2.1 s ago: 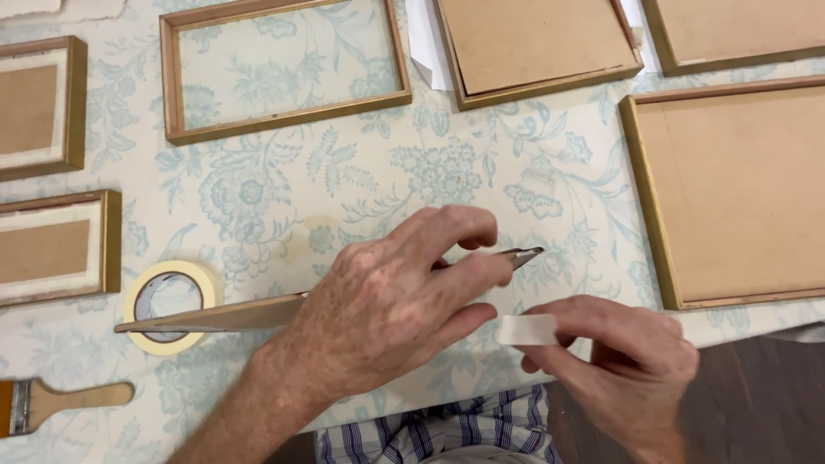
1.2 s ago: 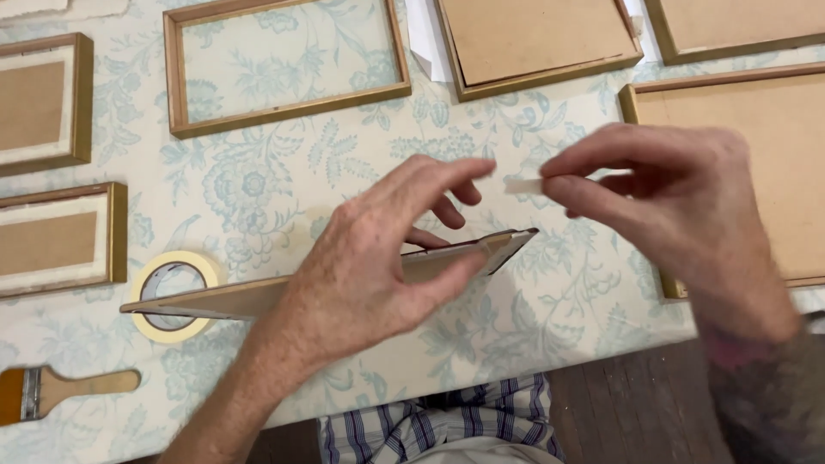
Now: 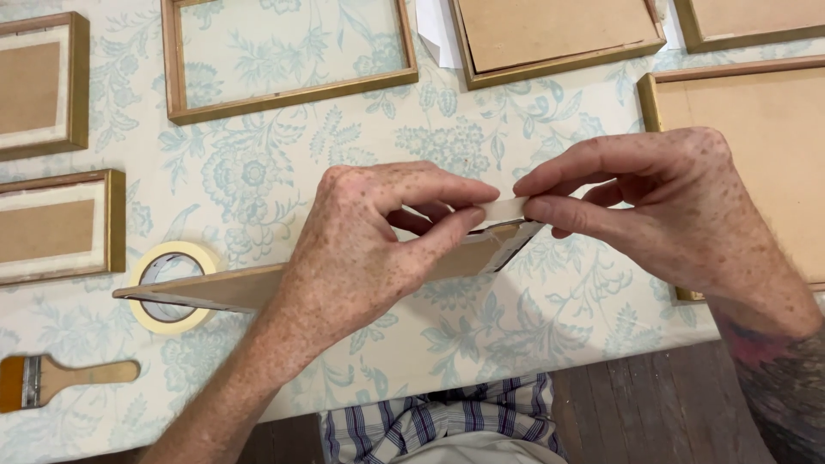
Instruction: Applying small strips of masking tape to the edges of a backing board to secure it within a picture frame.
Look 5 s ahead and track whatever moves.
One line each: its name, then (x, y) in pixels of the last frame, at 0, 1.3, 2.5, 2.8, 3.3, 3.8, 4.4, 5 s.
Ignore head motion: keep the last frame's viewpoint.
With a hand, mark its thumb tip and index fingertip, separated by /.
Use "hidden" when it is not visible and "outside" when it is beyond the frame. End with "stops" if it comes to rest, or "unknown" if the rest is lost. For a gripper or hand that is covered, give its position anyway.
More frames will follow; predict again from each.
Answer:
brown backing board with dark red face: (342, 268) (342, 268) (346, 261) (349, 262) (350, 257) (379, 264) (377, 283) (377, 284)
small strip of masking tape: (504, 210) (503, 214) (505, 212) (504, 209) (494, 197) (477, 168) (471, 204) (474, 204)
left hand: (484, 215)/(496, 198) (475, 217)/(500, 208) (475, 229)/(502, 185) (482, 229)/(493, 199) (475, 208)/(480, 192) (473, 174)/(476, 184) (465, 217)/(463, 212) (466, 204)/(464, 205)
right hand: (528, 213)/(518, 191) (530, 213)/(519, 202) (518, 226)/(521, 166) (517, 225)/(506, 197) (513, 209)/(503, 188) (499, 179)/(492, 179) (481, 203)/(481, 202) (482, 206)/(487, 202)

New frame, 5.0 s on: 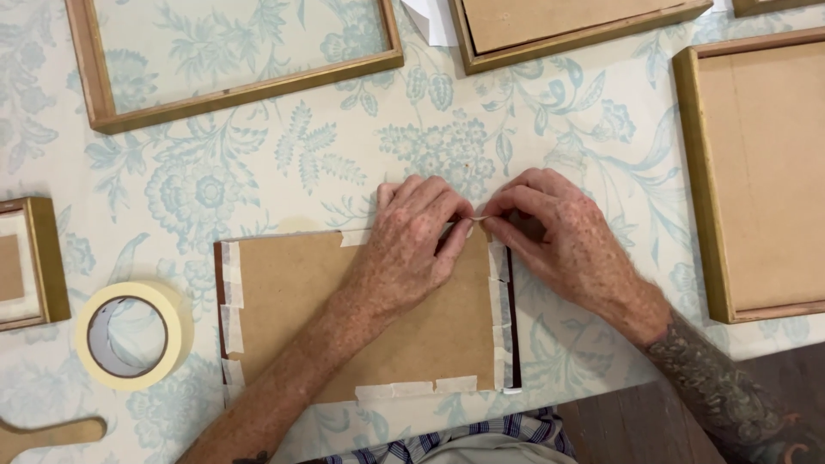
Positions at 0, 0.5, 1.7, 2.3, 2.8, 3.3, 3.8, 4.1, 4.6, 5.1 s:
brown backing board with dark red face: (369, 314) (369, 314) (369, 314) (369, 314) (369, 314) (369, 314) (368, 314) (365, 313) (374, 463) outside
left hand: (467, 221)/(465, 222) (471, 224)/(464, 231) (484, 270)/(468, 222) (488, 278)/(468, 227) (480, 277)/(463, 226) (474, 281)/(458, 236) (465, 277)/(454, 222) (457, 251)/(452, 223) outside outside
right hand: (486, 223)/(492, 217) (492, 221)/(489, 216) (505, 239)/(483, 221) (504, 255)/(482, 218) (496, 262)/(475, 222) (500, 273)/(488, 231) (500, 393)/(510, 334) (490, 386)/(512, 334) (541, 408)/(522, 388) outside

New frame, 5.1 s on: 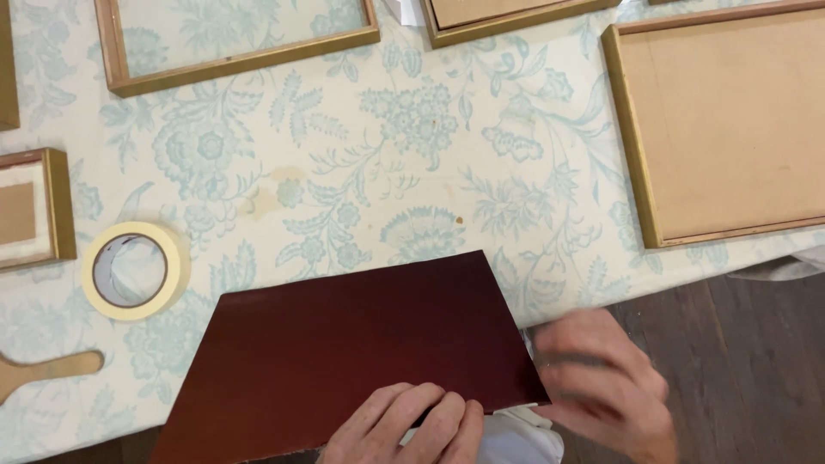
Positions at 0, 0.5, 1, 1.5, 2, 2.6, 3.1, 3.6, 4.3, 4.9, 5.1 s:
brown backing board with dark red face: (358, 353) (333, 311) (339, 190) (344, 260) stops
roll of masking tape: (133, 269) (133, 269) (133, 269) (133, 269) (133, 269) (133, 276) (297, 264) (307, 280) (307, 266) (198, 265) (88, 271)
small strip of masking tape: hidden hidden (448, 107) (436, 179) (429, 181) stops
small strip of masking tape: hidden hidden hidden hidden hidden hidden hidden (375, 265) (398, 260) (388, 306) (385, 321)
left hand: (469, 403)/(477, 408) (475, 324)/(488, 324) (419, 114)/(439, 105) (415, 198)/(418, 177) (355, 284)/(344, 244) (171, 304)/(156, 277) (331, 321)/(325, 280) (354, 300)/(372, 226) (390, 269)/(398, 250) (235, 277)/(256, 256) (159, 262)/(145, 236)
right hand: (521, 405)/(549, 372) (539, 324)/(515, 290) (482, 139)/(496, 80) (467, 206)/(472, 198) (444, 204)/(436, 170) (354, 314)/(337, 309) (354, 290)/(353, 224) (396, 264)/(386, 256) (409, 265)/(399, 245) (317, 347)/(330, 347) (391, 328)/(381, 264)

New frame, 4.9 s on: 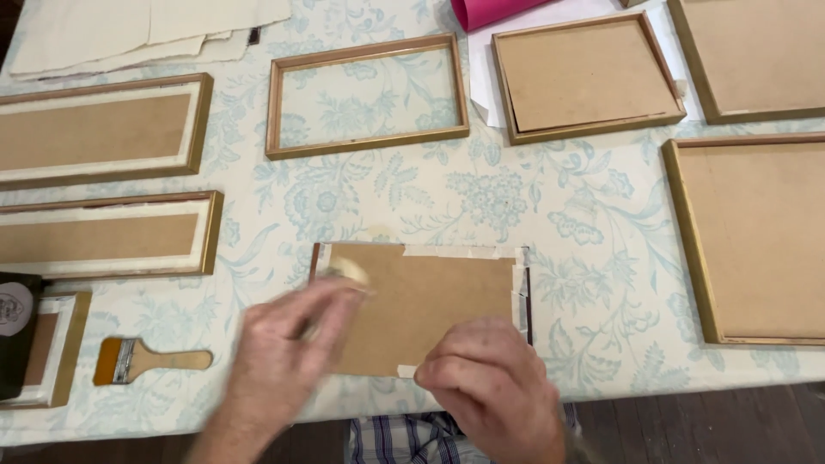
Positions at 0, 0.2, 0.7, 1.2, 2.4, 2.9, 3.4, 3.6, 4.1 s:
brown backing board with dark red face: (418, 311) (418, 311) (418, 311) (409, 301) (405, 321) (400, 323) (408, 315) stops
roll of masking tape: (335, 291) (233, 285) (253, 282) stops
small strip of masking tape: (467, 349) (462, 362) (483, 354) (498, 349) (648, 341) (589, 272) (582, 266) stops
left hand: (351, 305)/(365, 292) (275, 287)/(271, 265) (433, 293)/(437, 246) (481, 247)/(476, 243) (563, 304)/(568, 293) (571, 291)/(571, 271) (571, 276)/(571, 274) (577, 282)/(571, 275) (570, 274)/(565, 279)
right hand: (414, 369)/(428, 369) (464, 370)/(465, 313) (504, 401)/(515, 371) (500, 381)/(509, 348) (644, 350)/(662, 332) (589, 284)/(597, 262) (592, 273)/(590, 254) (588, 278)/(578, 259) (584, 277)/(585, 261)

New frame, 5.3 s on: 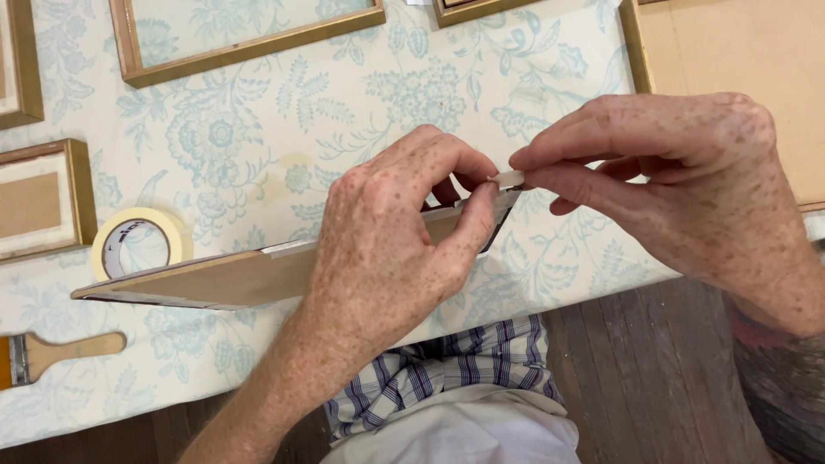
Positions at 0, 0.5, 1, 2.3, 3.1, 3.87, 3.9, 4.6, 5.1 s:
brown backing board with dark red face: (300, 268) (301, 266) (301, 266) (299, 256) (298, 262) (310, 268) (309, 267) (332, 280) (327, 276)
small strip of masking tape: (509, 179) (508, 180) (508, 183) (508, 188) (517, 211) (524, 233) (524, 234) (516, 259) (531, 253)
left hand: (489, 186)/(496, 189) (484, 189)/(490, 197) (480, 193)/(487, 197) (489, 193)/(489, 183) (505, 208)/(504, 203) (514, 248)/(516, 238) (516, 252)/(517, 239) (516, 283)/(519, 267) (523, 265)/(522, 253)
right hand: (533, 168)/(522, 166) (536, 167)/(516, 167) (533, 172)/(518, 171) (518, 192)/(520, 165) (535, 235)/(520, 203) (533, 276)/(523, 250) (532, 277)/(522, 252) (572, 332)/(521, 261) (543, 268)/(557, 223)

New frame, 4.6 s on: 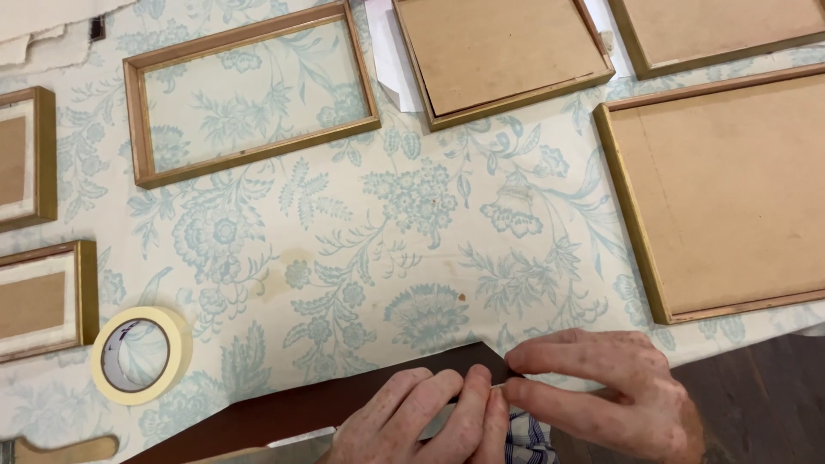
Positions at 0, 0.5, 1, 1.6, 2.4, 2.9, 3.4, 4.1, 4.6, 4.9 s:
brown backing board with dark red face: (322, 409) (317, 409) (313, 412) (301, 400) (301, 402) (298, 397) (301, 405) (302, 411) (310, 409) (305, 385)
small strip of masking tape: (500, 385) (516, 375) (514, 373) (501, 344) (501, 346) (498, 342) (503, 343) (517, 348) (515, 347) (496, 311)
left hand: (502, 406)/(503, 394) (507, 389)/(505, 383) (498, 386)/(500, 381) (508, 388)/(501, 370) (502, 384)/(491, 372) (501, 382)/(489, 369) (498, 401)/(487, 374) (498, 363)/(501, 351) (512, 352)/(497, 348) (494, 321)/(484, 312)
right hand: outside/(505, 386) (529, 381)/(538, 349) (523, 373)/(532, 344) (500, 347)/(513, 350) (504, 352)/(529, 327) (501, 348)/(528, 332) (502, 352)/(509, 330) (505, 351)/(511, 347) (516, 353)/(513, 344) (519, 324)/(519, 303)

